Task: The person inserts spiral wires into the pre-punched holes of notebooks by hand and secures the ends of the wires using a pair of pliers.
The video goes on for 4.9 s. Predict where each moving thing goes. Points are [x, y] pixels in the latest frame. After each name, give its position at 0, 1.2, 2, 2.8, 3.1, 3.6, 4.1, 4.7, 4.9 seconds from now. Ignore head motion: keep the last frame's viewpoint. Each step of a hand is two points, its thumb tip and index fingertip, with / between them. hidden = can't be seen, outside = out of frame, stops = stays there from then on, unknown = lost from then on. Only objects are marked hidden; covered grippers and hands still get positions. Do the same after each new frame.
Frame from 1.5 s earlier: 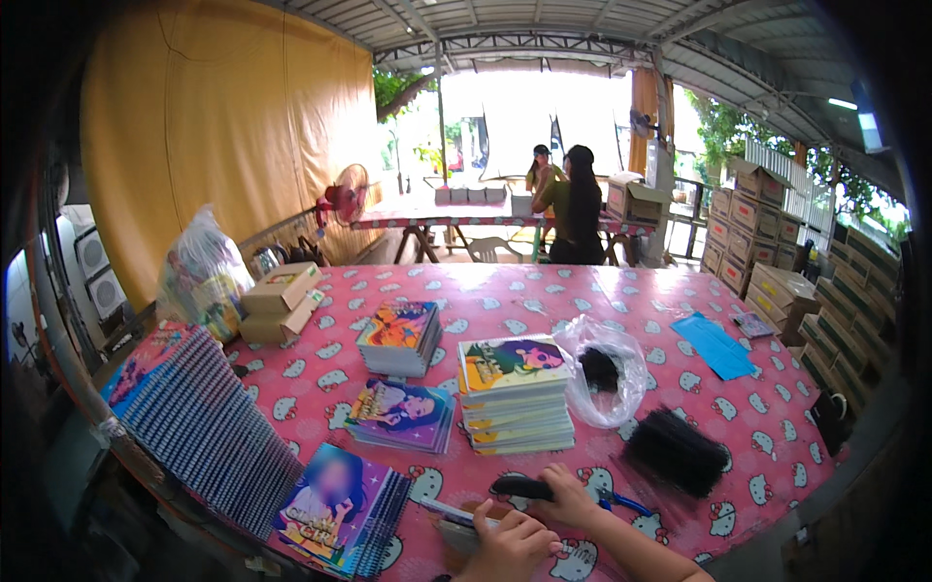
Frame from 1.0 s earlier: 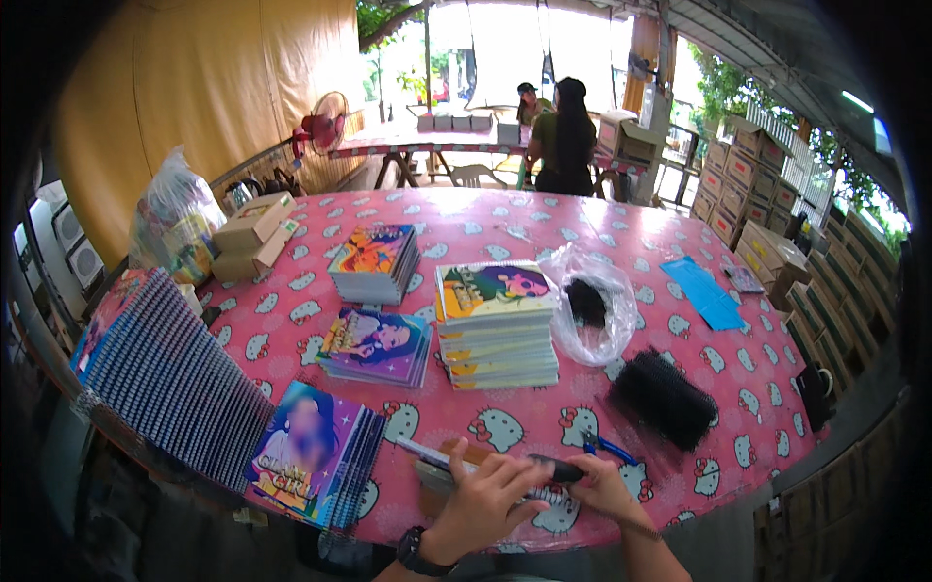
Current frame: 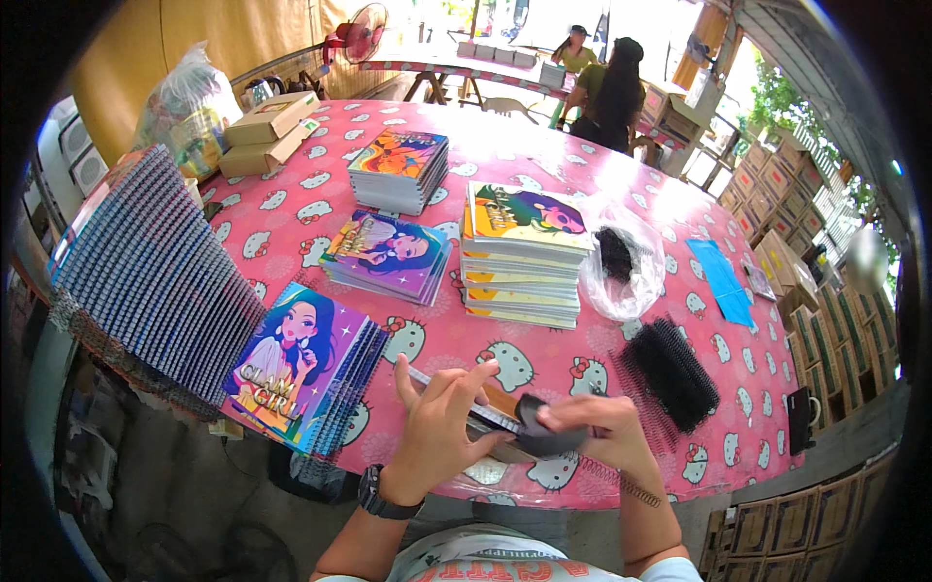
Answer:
purple Glam Girl notebook: [484, 415] [498, 414] [525, 425] [499, 401] [236, 348] [303, 369] stops
purple Glam Girl notebook: [384, 247] [384, 247] [384, 247] [384, 247] [384, 247] [388, 253] [362, 215] [520, 383] [502, 400]
black rubber pad: [548, 428] [491, 370] [487, 358] stops
black spiral wire: [594, 466] [508, 404] [538, 419] [518, 382] [287, 365] [348, 387] stops
left hand: [506, 441]/[492, 363] [459, 397]/[428, 346] [476, 395]/[470, 360] [417, 364]/[410, 352] [290, 251]/[286, 265] [341, 243]/[328, 239] [318, 203]/[308, 196] [433, 374]/[422, 356] [420, 380]/[411, 366]
right hand: [570, 444]/[552, 419] [516, 387]/[503, 361] [548, 397]/[539, 359] [581, 425]/[612, 348] [622, 391]/[620, 372] [605, 409]/[605, 401] [610, 417]/[612, 408] [559, 445]/[565, 423] [557, 451]/[557, 436]

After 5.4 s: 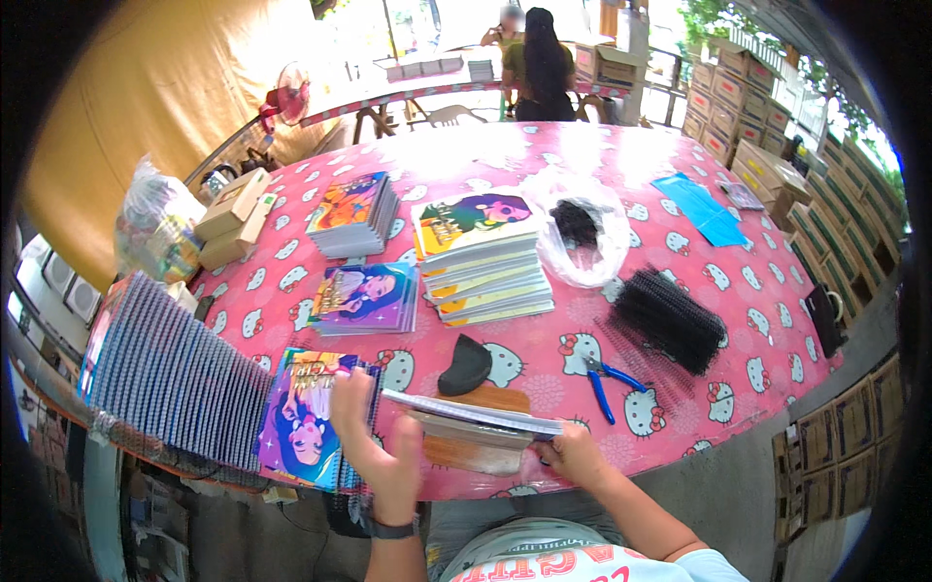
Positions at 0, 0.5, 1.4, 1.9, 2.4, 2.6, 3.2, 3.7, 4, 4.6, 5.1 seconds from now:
purple Glam Girl notebook: [472, 418] [467, 415] [459, 408] [458, 410] [461, 410] [459, 411] [456, 406] [453, 409] [450, 409] [460, 417] [462, 426]
black rubber pad: [466, 367] [466, 367] [466, 367] [466, 367] [531, 364] [571, 399] [561, 394] [556, 403] [555, 402] [567, 407] [563, 416]
black spiral wire: hidden hidden [586, 419] [585, 451] [598, 451] [598, 463] [599, 455] [600, 447] [607, 444] [603, 459] [565, 459]
left hand: [425, 418]/[378, 374] [563, 427]/[554, 400] [542, 429]/[548, 417] [556, 439]/[557, 425] [560, 435]/[557, 419] [558, 445]/[558, 424] [550, 429]/[551, 418] [544, 420]/[548, 413] [545, 417]/[545, 413] [545, 446]/[539, 432] [518, 451]/[506, 415]
right hand: [540, 444]/[535, 432] [607, 344]/[612, 337] [581, 426]/[569, 414] [531, 386]/[518, 359] [531, 384]/[522, 368] [576, 421]/[570, 404] [571, 426]/[566, 405] [564, 437]/[558, 409] [559, 437]/[557, 409] [568, 429]/[568, 403] [574, 431]/[558, 412]

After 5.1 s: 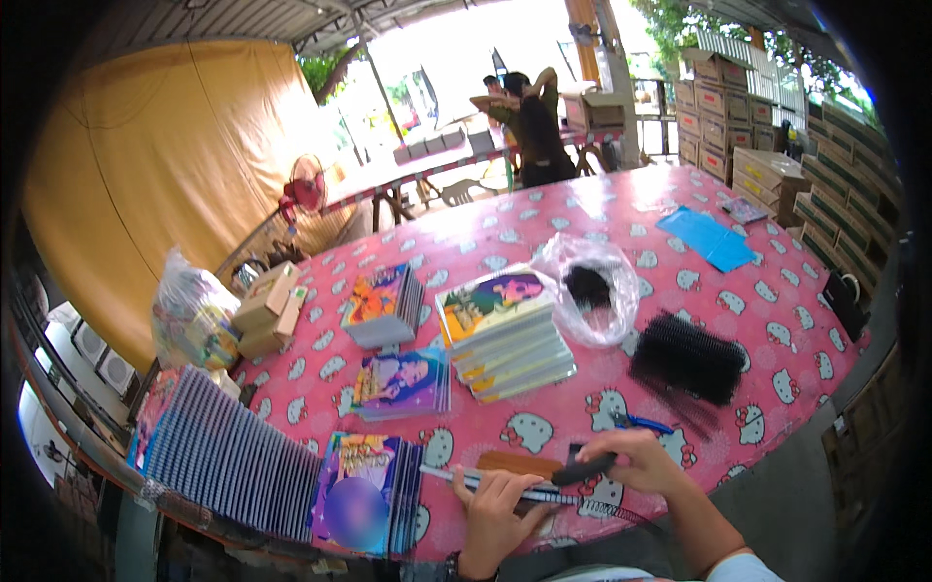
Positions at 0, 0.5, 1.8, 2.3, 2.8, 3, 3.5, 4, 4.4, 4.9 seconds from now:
purple Glam Girl notebook: [498, 487] [509, 480] [530, 473] [532, 471] [546, 470] [558, 468] [577, 480] [369, 451] [364, 483] [349, 482]
black rubber pad: [582, 469] [567, 464] [517, 448] [498, 433] [534, 422] [543, 423] stops
black spiral wire: [596, 506] [581, 490] [538, 465] [536, 461] [554, 458] [560, 439] [568, 453] [411, 475] [406, 485] [391, 473]
left hand: [552, 504]/[538, 474] [539, 494]/[521, 460] [470, 467]/[448, 444] [469, 465]/[448, 442] [481, 460]/[470, 440] [531, 454]/[520, 439] [549, 472]/[539, 457] [306, 495]/[301, 485] [323, 519]/[311, 512] [324, 500]/[347, 480]
right hand: [602, 480]/[583, 466] [587, 473]/[568, 457] [549, 452]/[521, 440] [522, 445]/[496, 430] [549, 430]/[529, 411] [543, 466]/[543, 438] [546, 481]/[558, 456] [513, 366]/[506, 343] [437, 404]/[429, 385] [457, 394]/[448, 386]

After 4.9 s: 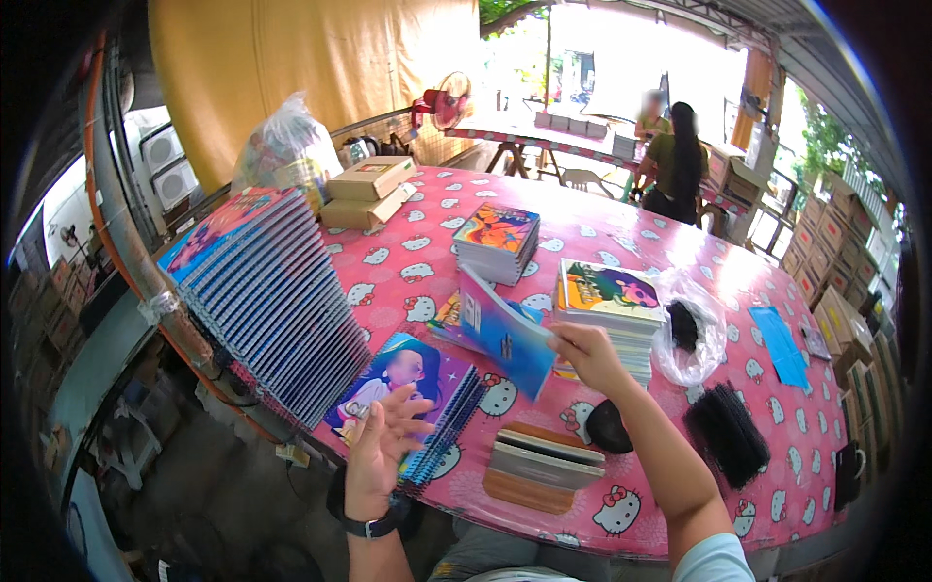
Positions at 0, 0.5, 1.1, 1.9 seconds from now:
purple Glam Girl notebook: [505, 332] [568, 439] [582, 448] [534, 462]
left hand: [372, 401]/[401, 389] [477, 439]/[474, 417] [504, 433]/[497, 414] [491, 403]/[487, 392]
right hand: [551, 357]/[545, 345] [618, 487]/[635, 442] [610, 484]/[610, 470] [637, 475]/[639, 461]

